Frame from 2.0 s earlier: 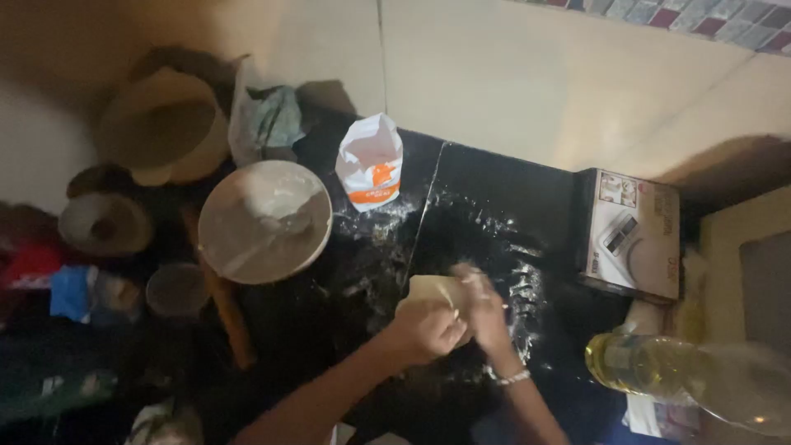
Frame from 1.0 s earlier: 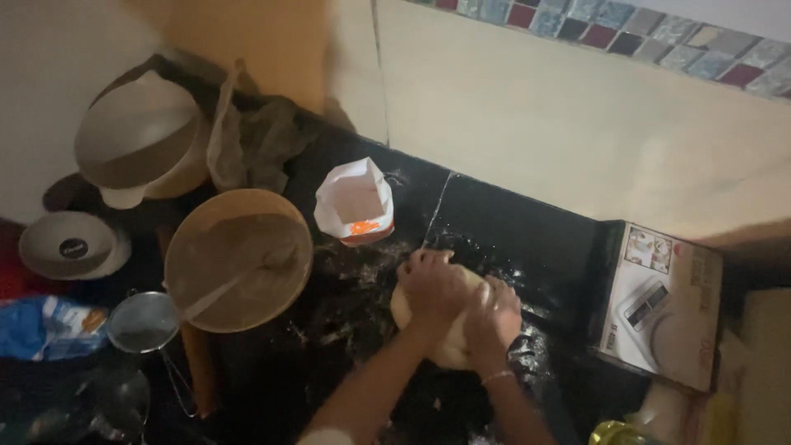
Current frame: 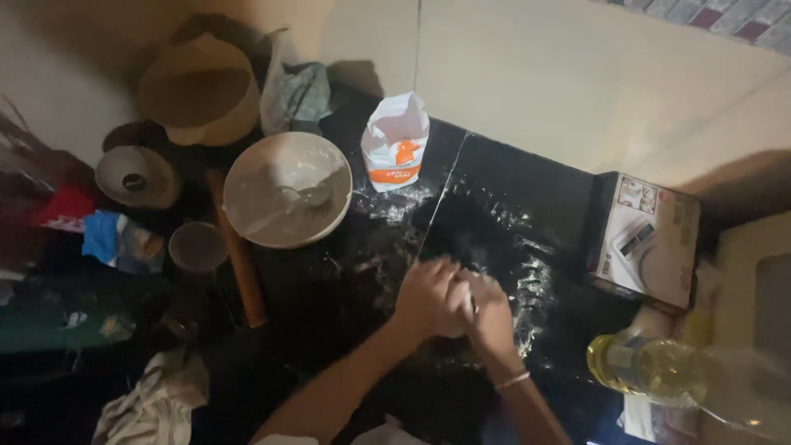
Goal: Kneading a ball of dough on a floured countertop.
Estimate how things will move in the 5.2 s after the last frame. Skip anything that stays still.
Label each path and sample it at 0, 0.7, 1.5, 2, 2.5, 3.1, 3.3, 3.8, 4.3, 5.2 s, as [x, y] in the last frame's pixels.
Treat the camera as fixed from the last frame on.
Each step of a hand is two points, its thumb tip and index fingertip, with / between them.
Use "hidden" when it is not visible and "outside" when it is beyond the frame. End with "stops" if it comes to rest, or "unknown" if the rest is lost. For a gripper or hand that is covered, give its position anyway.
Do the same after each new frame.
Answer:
pale ball of dough: [454, 303] [476, 253] [456, 255] [458, 307] [490, 242] [467, 239] [468, 268] [479, 326] [543, 251] [464, 315]
left hand: [476, 293]/[465, 277] [500, 234]/[491, 208] [477, 201]/[463, 212] [468, 321]/[464, 293] [492, 220]/[492, 201] [488, 184]/[474, 191] [497, 230]/[479, 247] [509, 365]/[508, 329] [582, 233]/[568, 233] [436, 328]/[439, 320]
right hand: [457, 292]/[457, 275] [508, 237]/[505, 224] [499, 261]/[509, 254] [458, 325]/[470, 301] [519, 226]/[519, 211] [498, 252]/[483, 266] [528, 259]/[524, 250] [503, 347]/[501, 342] [575, 239]/[587, 234] [450, 356]/[453, 330]

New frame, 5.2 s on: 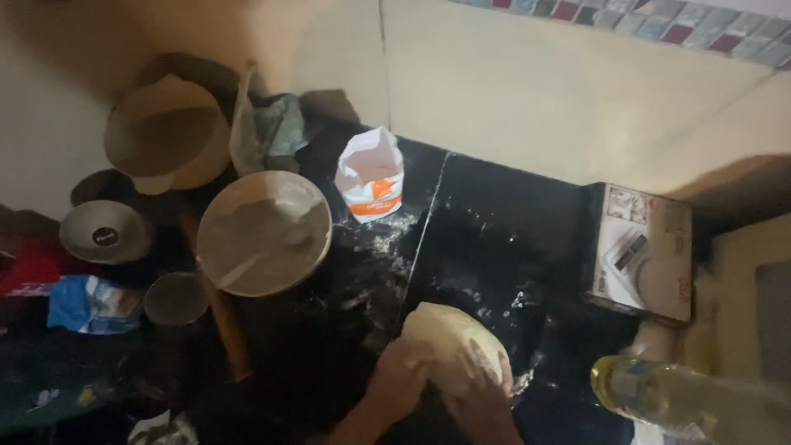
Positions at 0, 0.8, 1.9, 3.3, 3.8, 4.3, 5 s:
pale ball of dough: [456, 350] [408, 269] [487, 255] [427, 331] [494, 293] [489, 274] [408, 263]
left hand: [427, 369]/[430, 359] [337, 341]/[341, 331] [503, 230]/[498, 215] [386, 396]/[386, 363] [513, 282]/[510, 258] [502, 273]/[493, 265] [308, 375]/[299, 363]
right hand: [446, 393]/[447, 365] [388, 248]/[399, 236] unknown

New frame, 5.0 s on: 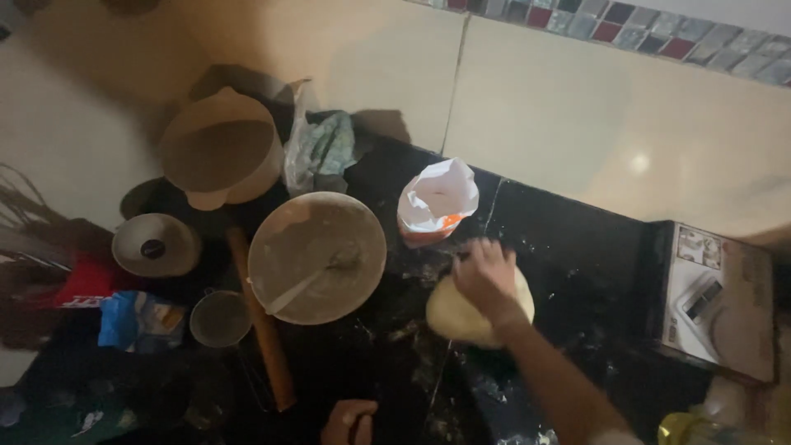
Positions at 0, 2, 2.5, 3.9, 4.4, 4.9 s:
pale ball of dough: [480, 305] [522, 431] [518, 350] [513, 322] [513, 314] [524, 414]
left hand: [365, 417]/[357, 405] outside [522, 332]/[518, 311] [522, 297]/[511, 270] [524, 283]/[516, 279] [468, 434]/[468, 378]
right hand: [455, 263]/[467, 252] outside/[531, 428] [535, 336]/[538, 317] [532, 294]/[534, 275] [529, 285]/[526, 282] [563, 427]/[590, 393]

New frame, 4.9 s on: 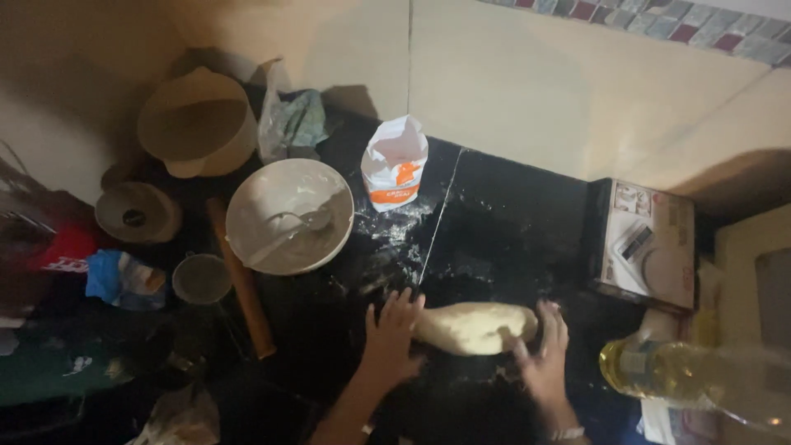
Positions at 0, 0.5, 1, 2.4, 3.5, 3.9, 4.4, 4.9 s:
pale ball of dough: [472, 328] [449, 317] [470, 289] [441, 247] [526, 244] [512, 252] [447, 281] [434, 213]
left hand: [426, 351]/[424, 300] [450, 297]/[456, 252] [482, 249]/[478, 237] [357, 341]/[362, 333] [553, 223]/[542, 200] [533, 265]/[526, 242] [369, 339]/[361, 320] [350, 345]/[341, 327]
right hand: [504, 334]/[527, 305] [468, 332]/[459, 342] [480, 347]/[488, 348] [421, 225]/[432, 199] [559, 392]/[569, 366] [555, 392]/[559, 364] [420, 297]/[425, 268] [405, 199]/[419, 190]

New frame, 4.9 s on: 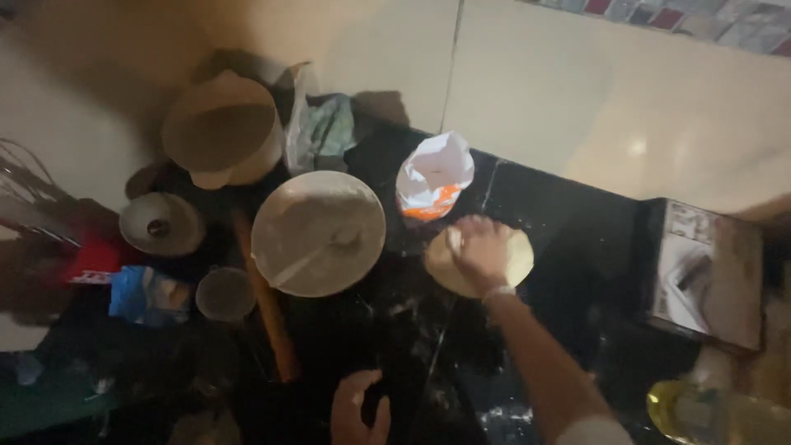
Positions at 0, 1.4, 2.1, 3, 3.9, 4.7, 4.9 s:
pale ball of dough: [478, 258] [552, 285] [438, 352] [449, 320] [446, 326] [403, 369] [406, 367]
left hand: [384, 403]/[376, 382] [585, 283]/[565, 268] [437, 377]/[419, 339] [486, 346]/[471, 299] [497, 370]/[500, 324] [399, 399]/[375, 360] [398, 400]/[379, 357]
right hand: [448, 243]/[462, 232] outside/[601, 429] [430, 346]/[424, 318] [426, 181]/[427, 174] [484, 209]/[482, 214] [546, 339]/[544, 323] [508, 329]/[525, 320]

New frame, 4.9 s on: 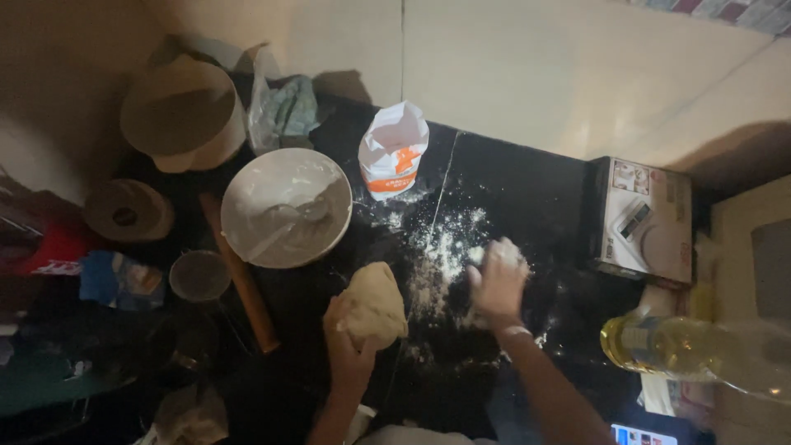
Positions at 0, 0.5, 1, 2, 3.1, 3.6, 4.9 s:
pale ball of dough: [373, 305] [373, 304] [370, 309] [474, 311] [482, 256] [466, 279] [486, 255]
left hand: [368, 336]/[347, 299] [371, 324]/[353, 292] [373, 325]/[330, 297] [487, 270]/[477, 269] [490, 214]/[479, 210] [481, 219]/[469, 229] [488, 225]/[481, 220]
right hand: [467, 266]/[482, 256] [467, 285]/[482, 255] [397, 300]/[387, 279] [503, 277]/[487, 281] [497, 218]/[495, 208] [480, 234]/[482, 244] [499, 232]/[494, 231]

